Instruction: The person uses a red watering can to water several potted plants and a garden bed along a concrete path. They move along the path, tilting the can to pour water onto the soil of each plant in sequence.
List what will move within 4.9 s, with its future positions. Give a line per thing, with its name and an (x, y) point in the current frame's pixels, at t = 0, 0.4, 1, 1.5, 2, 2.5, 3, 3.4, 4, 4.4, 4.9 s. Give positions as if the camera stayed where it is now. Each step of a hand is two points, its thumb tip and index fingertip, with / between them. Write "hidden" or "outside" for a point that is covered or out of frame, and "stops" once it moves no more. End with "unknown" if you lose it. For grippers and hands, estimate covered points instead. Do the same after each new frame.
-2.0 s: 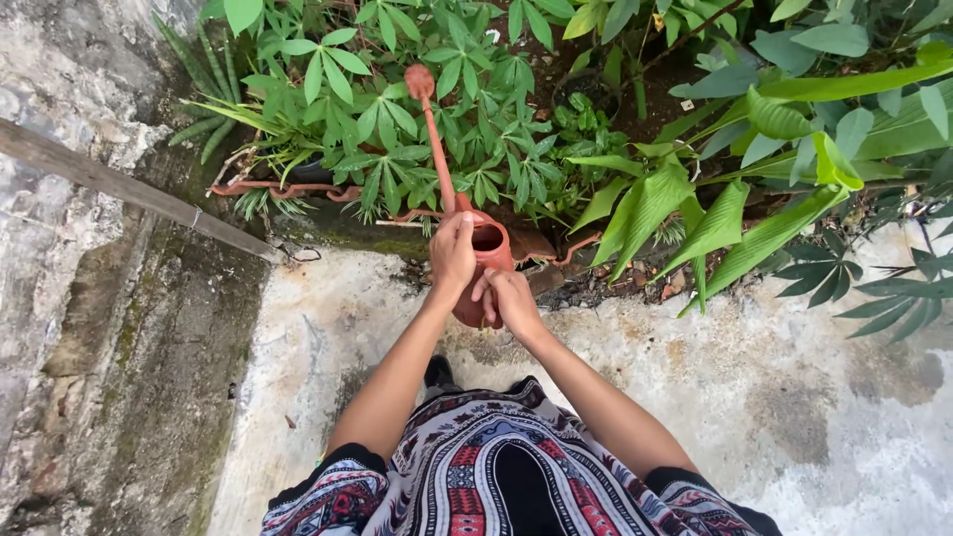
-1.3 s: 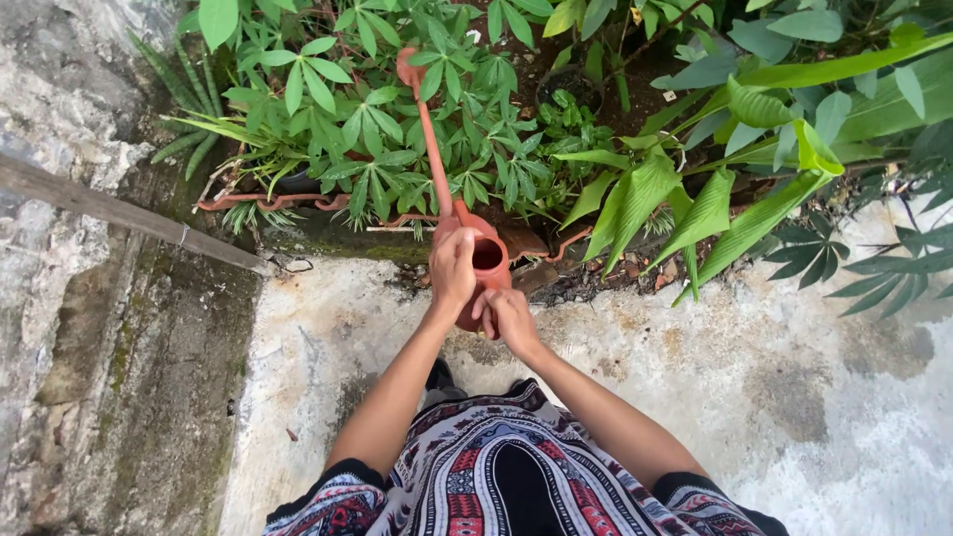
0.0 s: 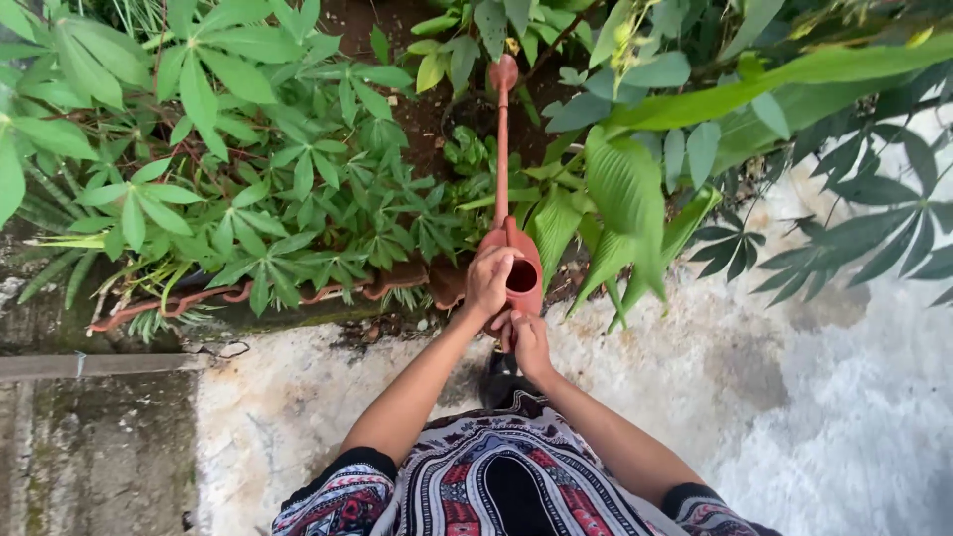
red watering can: (508, 264) (534, 245) (535, 236) (499, 257) (408, 335) (280, 374) (293, 343) (358, 291) (293, 290) (201, 293) (222, 270)
left hand: (511, 256)/(521, 256) (536, 219)/(548, 223) (538, 209)/(548, 216) (512, 243)/(521, 246) (419, 360)/(432, 342) (277, 389)/(295, 368) (288, 351)/(309, 338) (351, 295)/(372, 289) (279, 293)/(301, 284) (180, 301)/(206, 288) (204, 275)/(227, 266)
right hand: (515, 309)/(493, 325) (539, 275)/(516, 290) (539, 262)/(516, 277) (507, 298)/(487, 316) (427, 414)/(431, 430) (327, 429)/(334, 449) (327, 403)/(335, 425) (371, 349)/(363, 373) (324, 340)/(321, 368) (254, 332)/(259, 361) (265, 317)/(267, 346)

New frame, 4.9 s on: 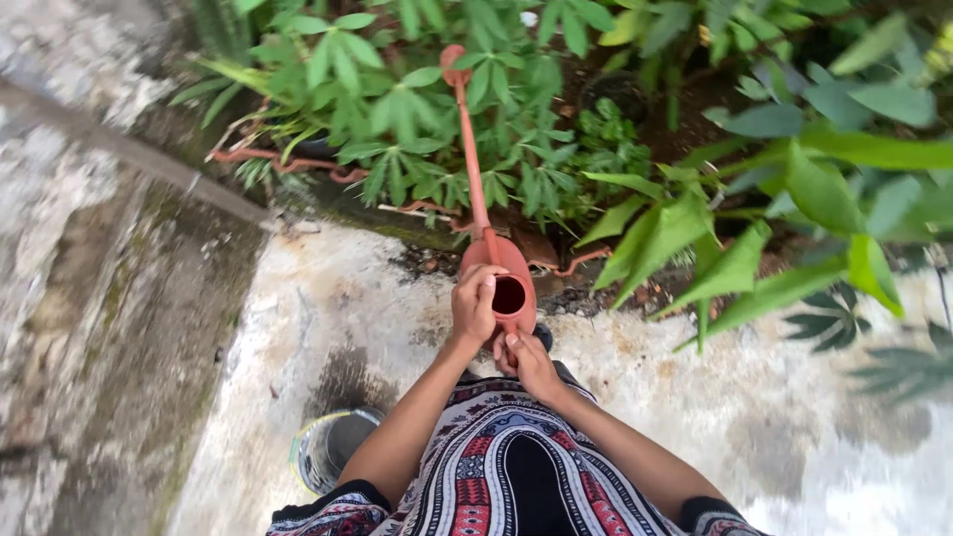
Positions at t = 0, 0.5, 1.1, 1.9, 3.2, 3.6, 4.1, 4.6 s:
red watering can: (496, 272) (582, 274) (542, 270) (539, 272) (519, 282) (578, 314) (580, 357) (563, 403)
left hand: (491, 277)/(508, 274) (583, 276)/(598, 281) (537, 271)/(554, 271) (535, 272)/(551, 274) (514, 272)/(529, 272) (579, 305)/(593, 311) (574, 362)/(586, 368) (546, 433)/(563, 428)
right hand: (510, 333)/(495, 358) (568, 333)/(540, 346) (540, 330)/(519, 350) (537, 330)/(518, 352) (524, 327)/(510, 350) (566, 363)/(543, 376) (536, 402)/(511, 412) (501, 461)/(480, 461)

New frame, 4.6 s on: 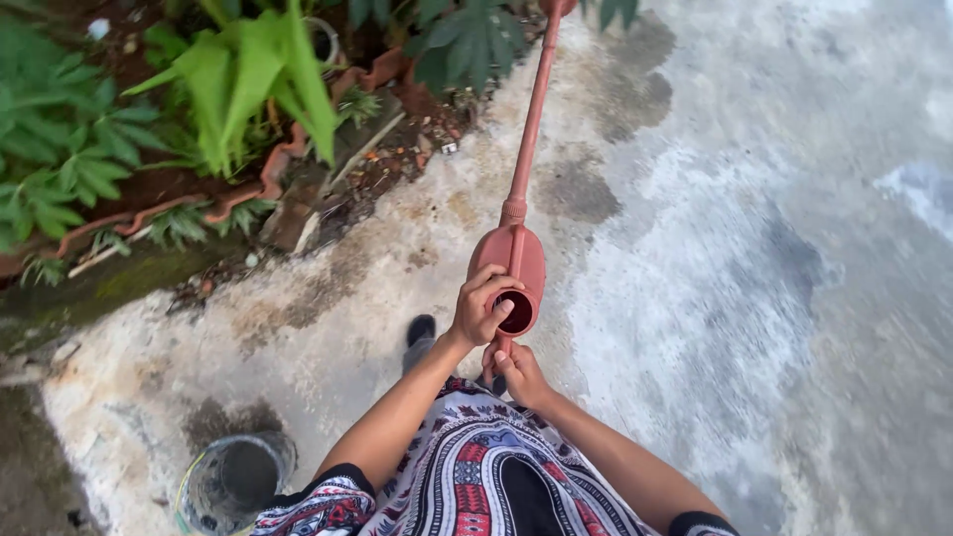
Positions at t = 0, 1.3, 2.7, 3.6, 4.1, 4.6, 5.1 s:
red watering can: (509, 270) (521, 370) (583, 183) (594, 123) (573, 71) (534, 50) (533, 33)
left hand: (512, 305)/(523, 289) (511, 399)/(529, 388) (587, 192)/(593, 187) (605, 130)/(607, 124) (582, 74)/(586, 69) (536, 41)/(541, 37) (528, 17)/(531, 15)
right hand: (497, 352)/(482, 365) (487, 438)/(470, 453) (577, 247)/(562, 270) (604, 183)/(593, 210) (587, 129)/(579, 157) (559, 91)/(559, 117) (556, 63)/(560, 85)

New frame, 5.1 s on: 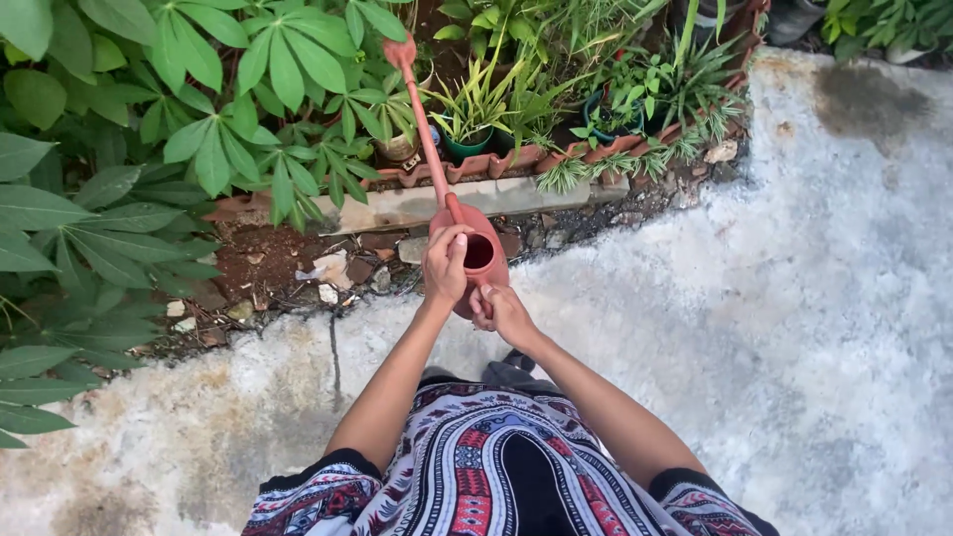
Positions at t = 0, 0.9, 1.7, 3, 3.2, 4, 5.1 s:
red watering can: (468, 250) (619, 263) (574, 170) (459, 252) (484, 252) (410, 263) (587, 202)
left hand: (461, 237)/(473, 233) (628, 254)/(635, 257) (578, 175)/(591, 172) (450, 234)/(466, 230) (482, 235)/(495, 232) (394, 250)/(409, 244) (593, 188)/(610, 185)
right hand: (484, 288)/(478, 311) (606, 303)/(584, 316) (568, 241)/(543, 261) (468, 285)/(465, 311) (487, 289)/(477, 313) (435, 292)/(435, 317) (578, 257)/(552, 274)

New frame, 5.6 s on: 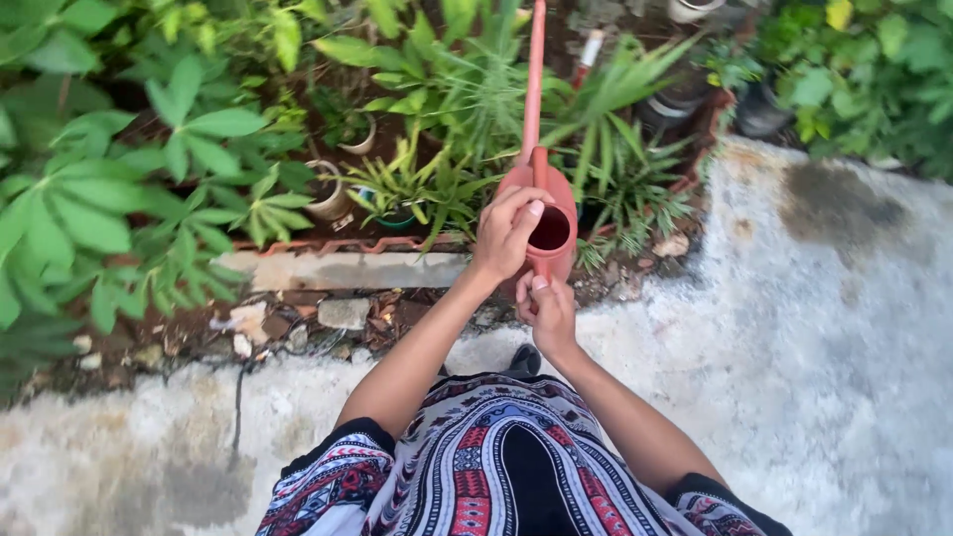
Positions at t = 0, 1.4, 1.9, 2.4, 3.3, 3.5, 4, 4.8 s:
red watering can: (536, 219) (574, 252) (530, 238) (444, 267) (599, 260) (615, 269) (548, 246) (496, 260)
left hand: (538, 204)/(552, 202) (562, 243)/(596, 240) (524, 232)/(547, 226) (431, 264)/(449, 249) (595, 251)/(618, 250) (611, 257)/(635, 259) (542, 246)/(564, 236) (490, 259)/(507, 247)
right hand: (541, 274)/(521, 299) (561, 304)/(535, 319) (530, 299)/(509, 320) (472, 313)/(466, 340) (587, 316)/(559, 331) (598, 320)/(570, 333) (554, 308)/(534, 328) (514, 315)/(503, 339)

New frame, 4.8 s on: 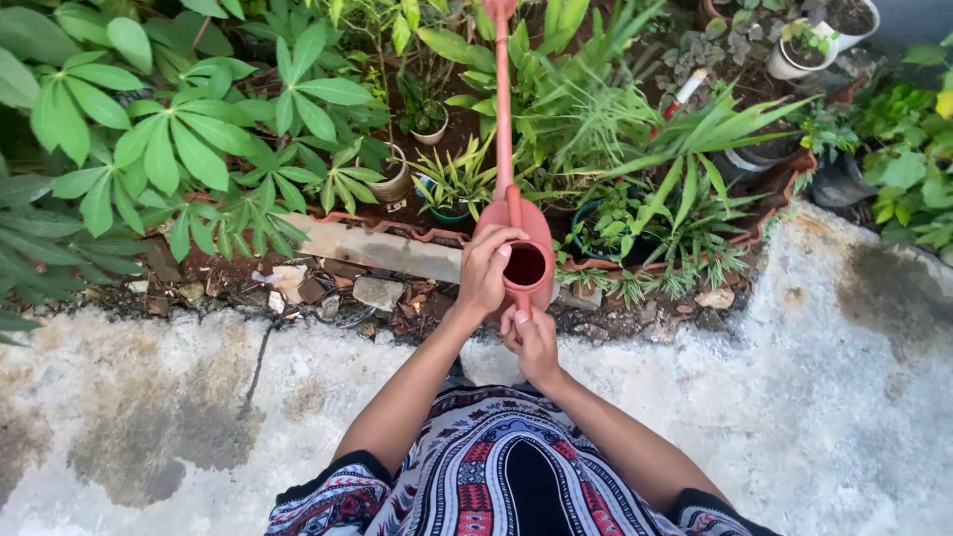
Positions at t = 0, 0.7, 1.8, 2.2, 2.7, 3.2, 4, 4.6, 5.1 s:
red watering can: (514, 250) (614, 272) (534, 243) (590, 248) (577, 242) (519, 248) (608, 261) (552, 252) (518, 253)
left hand: (507, 246)/(528, 239) (615, 262)/(634, 267) (527, 228)/(552, 228) (579, 242)/(616, 244) (572, 243)/(603, 235) (514, 250)/(535, 229) (606, 260)/(635, 256) (549, 253)/(576, 239) (514, 257)/(538, 239)
right hand: (520, 310)/(503, 331) (587, 327)/(557, 337) (538, 306)/(524, 328) (569, 313)/(545, 328) (561, 306)/(539, 325) (531, 308)/(518, 331) (584, 323)/(557, 337) (554, 320)/(533, 338) (529, 318)/(513, 341)

